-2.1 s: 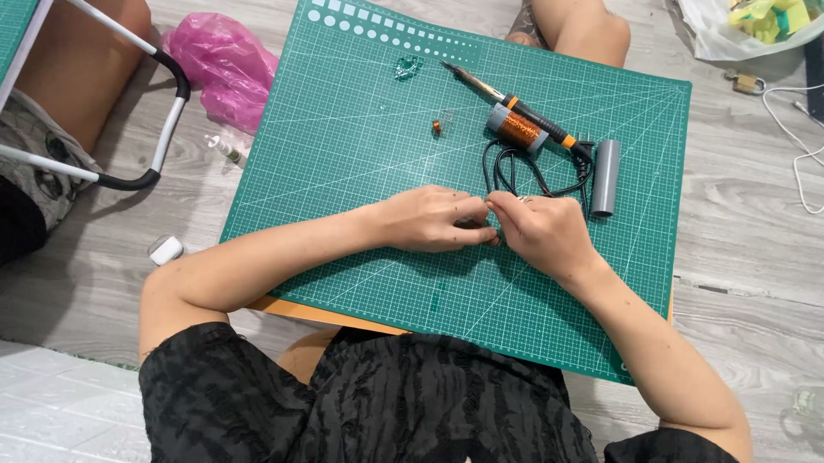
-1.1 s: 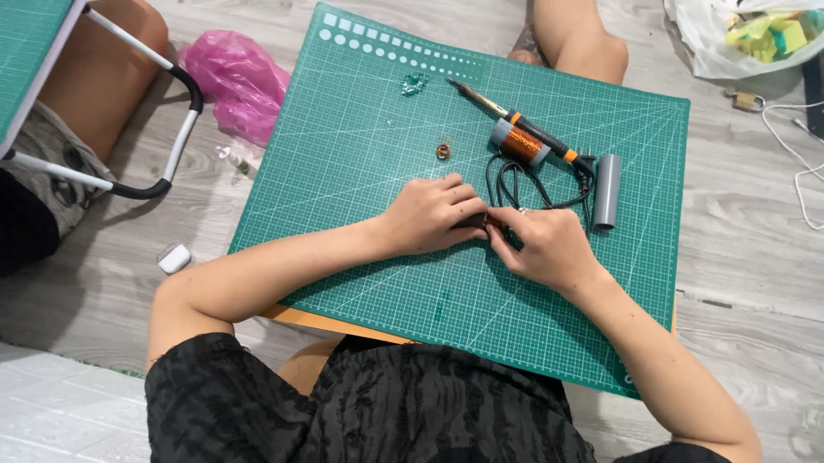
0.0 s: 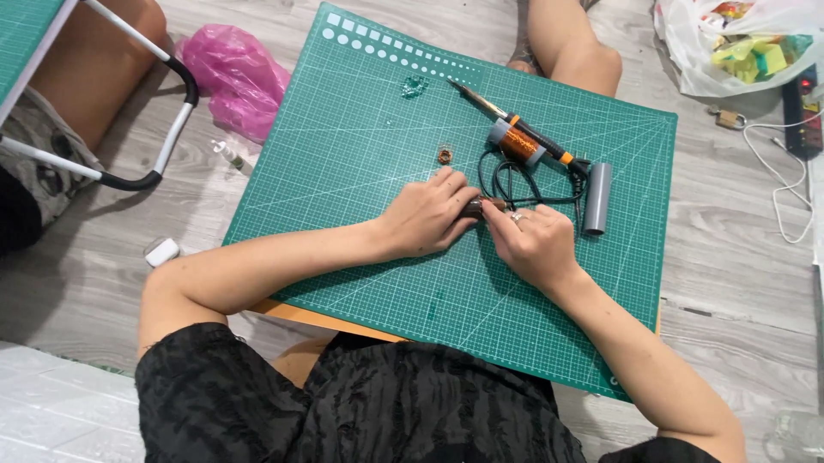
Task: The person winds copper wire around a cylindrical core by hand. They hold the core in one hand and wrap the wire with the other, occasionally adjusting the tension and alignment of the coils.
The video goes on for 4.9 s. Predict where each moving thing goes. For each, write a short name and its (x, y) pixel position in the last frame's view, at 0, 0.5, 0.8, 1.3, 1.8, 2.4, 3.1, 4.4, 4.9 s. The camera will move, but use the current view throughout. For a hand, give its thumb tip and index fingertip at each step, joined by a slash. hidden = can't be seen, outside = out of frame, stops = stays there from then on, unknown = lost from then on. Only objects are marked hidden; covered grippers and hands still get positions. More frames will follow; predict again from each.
dark cylindrical core wound with copper wire: (478, 206) (474, 189) (475, 186) (488, 223) (496, 233) (488, 212) (481, 191) (496, 239) (490, 232)
small copper wire coil: (444, 157) (444, 157) (444, 157) (444, 157) (472, 156) (482, 145) stops
left hand: (473, 216)/(472, 194) (471, 200)/(466, 181) (471, 198)/(466, 179) (480, 233)/(488, 203) (483, 237)/(496, 213) (480, 219)/(487, 198) (475, 201)/(481, 175) (486, 246)/(504, 222) (484, 241)/(499, 213)
right hand: (499, 210)/(486, 201) (496, 209)/(484, 205) (503, 209)/(482, 203) (508, 226)/(488, 212) (509, 210)/(508, 211) (500, 220)/(500, 227) (505, 215)/(484, 207) (517, 215)/(502, 217) (503, 221)/(505, 223)

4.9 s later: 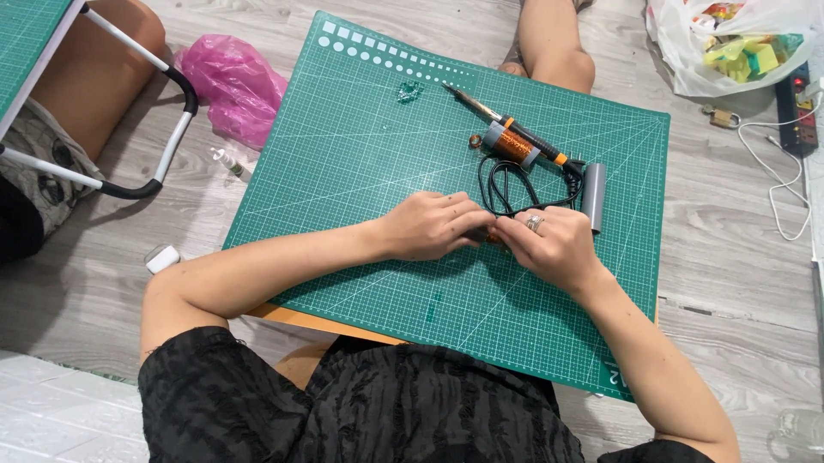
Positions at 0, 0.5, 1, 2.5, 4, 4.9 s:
dark cylindrical core wound with copper wire: (487, 233) (482, 207) (479, 197) (479, 218) (487, 227) (481, 229)
left hand: (481, 242)/(495, 214) (475, 214)/(484, 195) (472, 205)/(479, 183) (476, 223)/(485, 202) (476, 231)/(491, 221) (480, 237)/(480, 214)

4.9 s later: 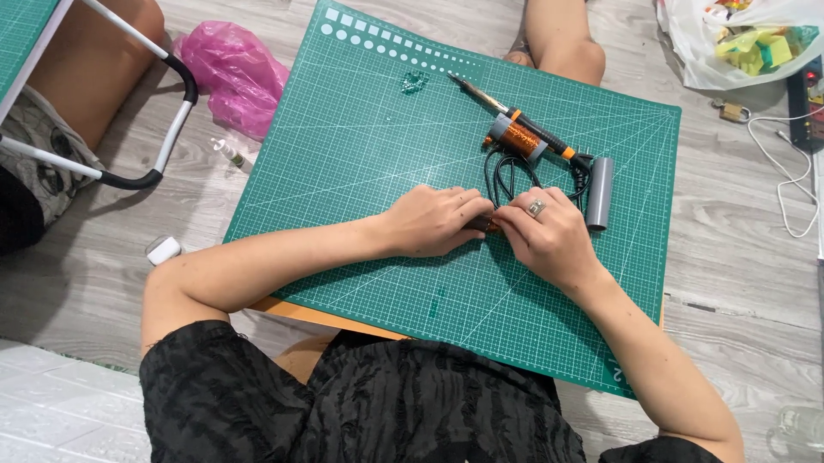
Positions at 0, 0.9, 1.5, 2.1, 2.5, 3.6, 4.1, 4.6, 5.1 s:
dark cylindrical core wound with copper wire: (484, 224) (484, 195) (491, 227) (488, 232) (484, 214) (485, 188) (490, 220) (486, 219) (479, 187)
small copper wire coil: (488, 141) (488, 141) (488, 141) (488, 141) (488, 141) (503, 199) (511, 198) hidden hidden
left hand: (484, 231)/(484, 208) (476, 201)/(484, 181) (480, 232)/(499, 213) (484, 241)/(496, 216) (482, 222)/(493, 189) (479, 197)/(489, 173) (481, 222)/(500, 208) (483, 227)/(496, 206) (472, 185)/(488, 171)
right hand: (495, 209)/(495, 209) (497, 215)/(487, 210) (505, 214)/(499, 213) (503, 209)/(504, 208) (496, 220)/(495, 219) (509, 212)/(488, 209) (507, 215)/(497, 213) (501, 221)/(500, 226) (517, 206)/(502, 204)

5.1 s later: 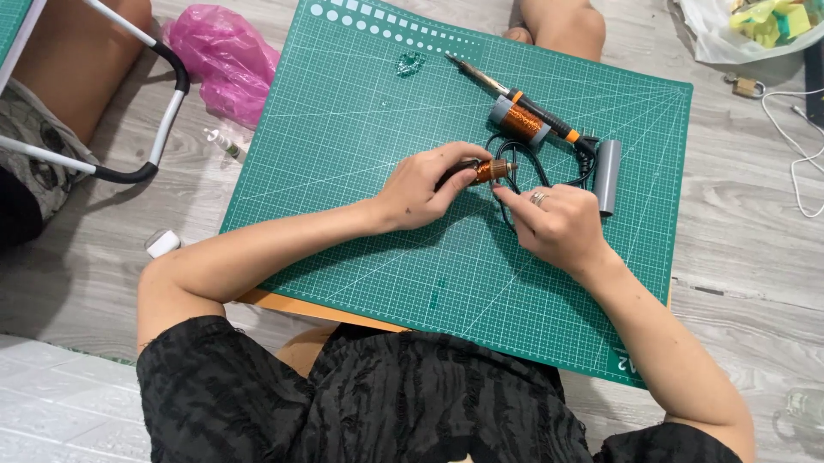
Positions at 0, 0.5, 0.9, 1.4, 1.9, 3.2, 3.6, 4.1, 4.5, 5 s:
dark cylindrical core wound with copper wire: (479, 172) (480, 210) (478, 216) (480, 187) (473, 175) (475, 195) (471, 193) (480, 236) stops
left hand: (472, 170)/(489, 155) (484, 222)/(493, 199) (482, 225)/(492, 189) (476, 199)/(488, 173) (480, 177)/(488, 177) (480, 211)/(482, 180) (486, 205)/(487, 181) (486, 237)/(494, 220) (478, 242)/(486, 226) (482, 236)/(489, 221)
right hand: (520, 191)/(504, 190) (505, 196)/(507, 198) (492, 202)/(500, 207) (501, 201)/(490, 201) (501, 194)/(494, 200) (493, 208)/(495, 212) (495, 206)/(497, 212) (499, 206)/(499, 210) (508, 200)/(506, 198) (528, 181)/(528, 182)

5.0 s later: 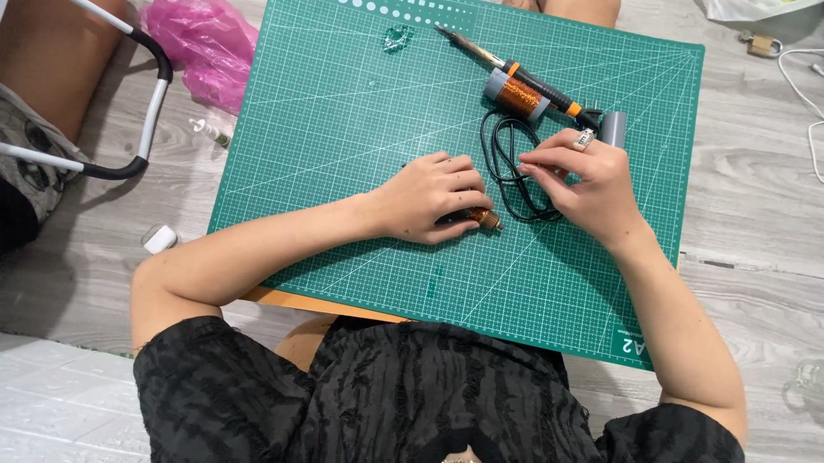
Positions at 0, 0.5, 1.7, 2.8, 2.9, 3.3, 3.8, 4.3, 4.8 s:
dark cylindrical core wound with copper wire: (476, 215) (476, 208) (471, 168) (478, 204) (482, 214) (478, 207) (473, 195) (477, 173) (474, 163)
left hand: (480, 221)/(486, 204) (481, 216)/(489, 199) (478, 184)/(474, 153) (484, 216)/(495, 191) (482, 221)/(495, 203) (485, 220)/(483, 191) (484, 213)/(476, 179) (481, 187)/(478, 155) (481, 185)/(483, 150)
right hand: (527, 161)/(527, 162) (531, 167)/(528, 173) (487, 196)/(487, 203) (498, 192)/(488, 198) (499, 195)/(491, 198) (499, 190)/(497, 191) (495, 193)/(502, 196) (487, 192)/(488, 193) (491, 190)/(486, 192)

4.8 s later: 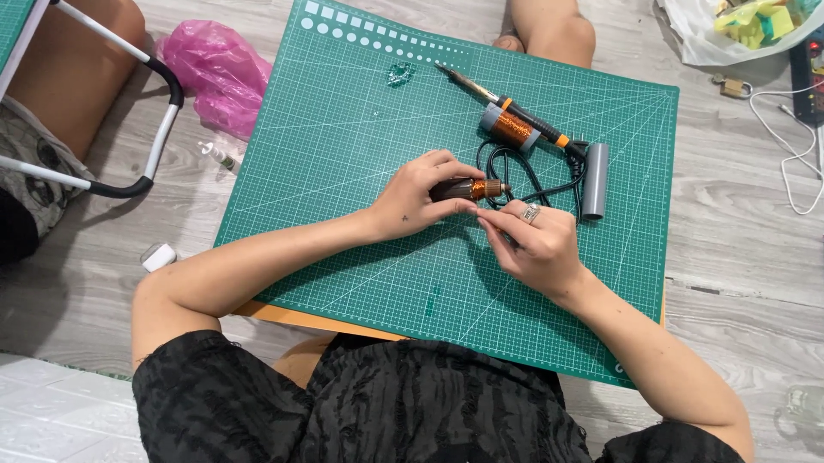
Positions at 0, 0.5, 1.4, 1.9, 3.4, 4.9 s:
dark cylindrical core wound with copper wire: (471, 189) (472, 193) (472, 202) (467, 225) (465, 189) (466, 235)
left hand: (477, 209)/(479, 177) (478, 209)/(484, 185) (474, 197)/(484, 199) (475, 246)/(480, 220) (476, 204)/(475, 181) (470, 249)/(476, 227)

